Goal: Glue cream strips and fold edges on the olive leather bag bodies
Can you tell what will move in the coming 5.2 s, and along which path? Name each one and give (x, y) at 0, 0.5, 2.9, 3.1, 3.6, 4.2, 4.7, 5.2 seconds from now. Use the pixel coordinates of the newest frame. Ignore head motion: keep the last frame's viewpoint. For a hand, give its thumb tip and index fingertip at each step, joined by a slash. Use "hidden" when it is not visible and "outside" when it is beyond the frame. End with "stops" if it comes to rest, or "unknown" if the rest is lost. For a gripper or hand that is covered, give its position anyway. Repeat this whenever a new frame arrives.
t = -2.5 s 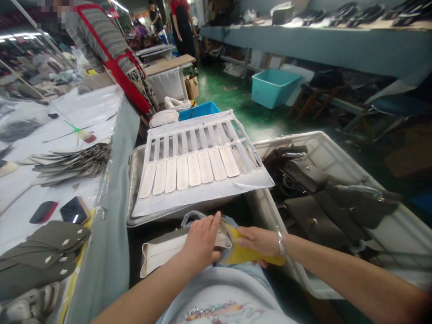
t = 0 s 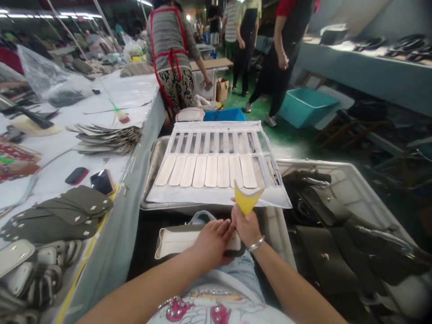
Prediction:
yellow plastic scraper tool: (259, 207) (258, 207) (168, 216) (174, 220) (187, 231) (183, 280) (145, 295) (147, 279)
olive leather bag body: (192, 241) (191, 245) (195, 244) (191, 238) (196, 247) (192, 247) (189, 251) (197, 239)
left hand: (230, 261)/(234, 227) (229, 263)/(231, 227) (158, 246)/(161, 240) (150, 234)/(161, 227) (157, 229)/(168, 225) (146, 238)/(161, 229) (131, 240)/(157, 230) (149, 228)/(164, 226)

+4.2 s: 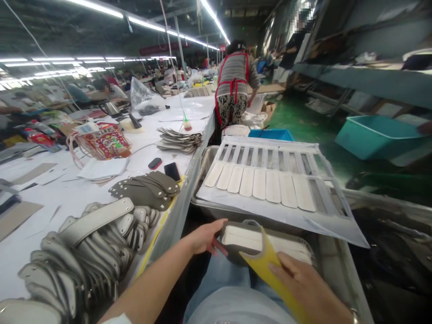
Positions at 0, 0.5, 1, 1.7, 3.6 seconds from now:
yellow plastic scraper tool: (271, 268) (223, 271) (219, 273) (221, 271) hidden
olive leather bag body: (267, 245) (267, 248) (272, 235) (279, 230) (278, 240)
left hand: (224, 223)/(228, 221) (213, 220)/(229, 220) (224, 216)/(233, 219) (232, 215)/(235, 218) (230, 224)/(231, 218)
right hand: (269, 263)/(267, 269) (225, 256)/(226, 266) (229, 246)/(226, 259) (233, 245)/(230, 259) unknown

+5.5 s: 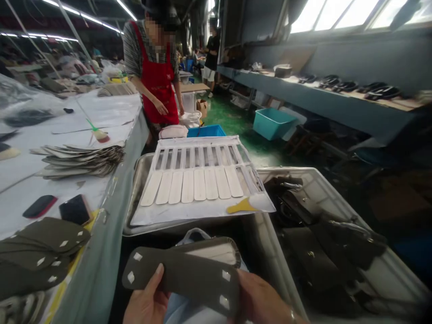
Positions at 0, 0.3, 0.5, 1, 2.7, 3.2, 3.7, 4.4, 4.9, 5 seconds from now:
olive leather bag body: (206, 252) (206, 252) (206, 252) (206, 252) (206, 252) (206, 252) (206, 252) (193, 260) (193, 258) (193, 257)
olive oblong base panel with studs: (182, 276) (182, 277) (190, 271) (188, 292) (207, 263) (204, 255) (203, 260) (187, 269) (190, 266) (190, 265)
left hand: (163, 267)/(158, 257) (168, 266)/(165, 257) (160, 264)/(156, 257) (158, 275)/(152, 268) (153, 264)/(148, 278) (148, 265)/(140, 280) (148, 267)/(139, 279) (231, 275)/(229, 236) (230, 268)/(231, 237) (230, 268)/(231, 236)
right hand: (233, 274)/(220, 284) (233, 274)/(227, 278) (233, 258)/(236, 265) (227, 236)/(230, 237) (228, 240)/(235, 248) unknown

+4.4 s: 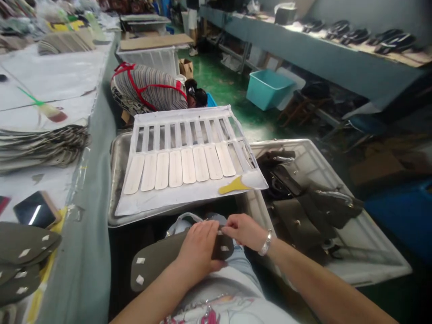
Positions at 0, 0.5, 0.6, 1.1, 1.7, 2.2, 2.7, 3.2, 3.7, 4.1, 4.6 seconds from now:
olive leather bag body: (184, 250) (184, 248) (184, 247) (181, 250) (179, 266) (186, 246) (187, 245) (185, 246) (190, 254) (193, 254) (186, 264)
olive oblong base panel with studs: (180, 257) (186, 252) (186, 250) (186, 253) (168, 262) (173, 256) (174, 254) (173, 253) (182, 251) (188, 250) (182, 261)
left hand: (224, 263)/(221, 224) (222, 257)/(223, 225) (222, 256)/(223, 225) (228, 265)/(227, 243) (116, 274)/(118, 277) (127, 270)/(123, 282) (129, 271)/(122, 282) (132, 272)/(119, 277) (161, 285)/(157, 236) (172, 278)/(172, 244) (172, 288)/(179, 258)
right hand: (224, 230)/(229, 233) (229, 231)/(235, 237) (228, 231)/(234, 236) (228, 231)/(235, 234) (179, 265)/(172, 235) (153, 283)/(141, 249) (153, 283)/(135, 256) (146, 290)/(135, 259) (207, 267)/(194, 228) (204, 265)/(194, 231) (199, 280)/(184, 256)

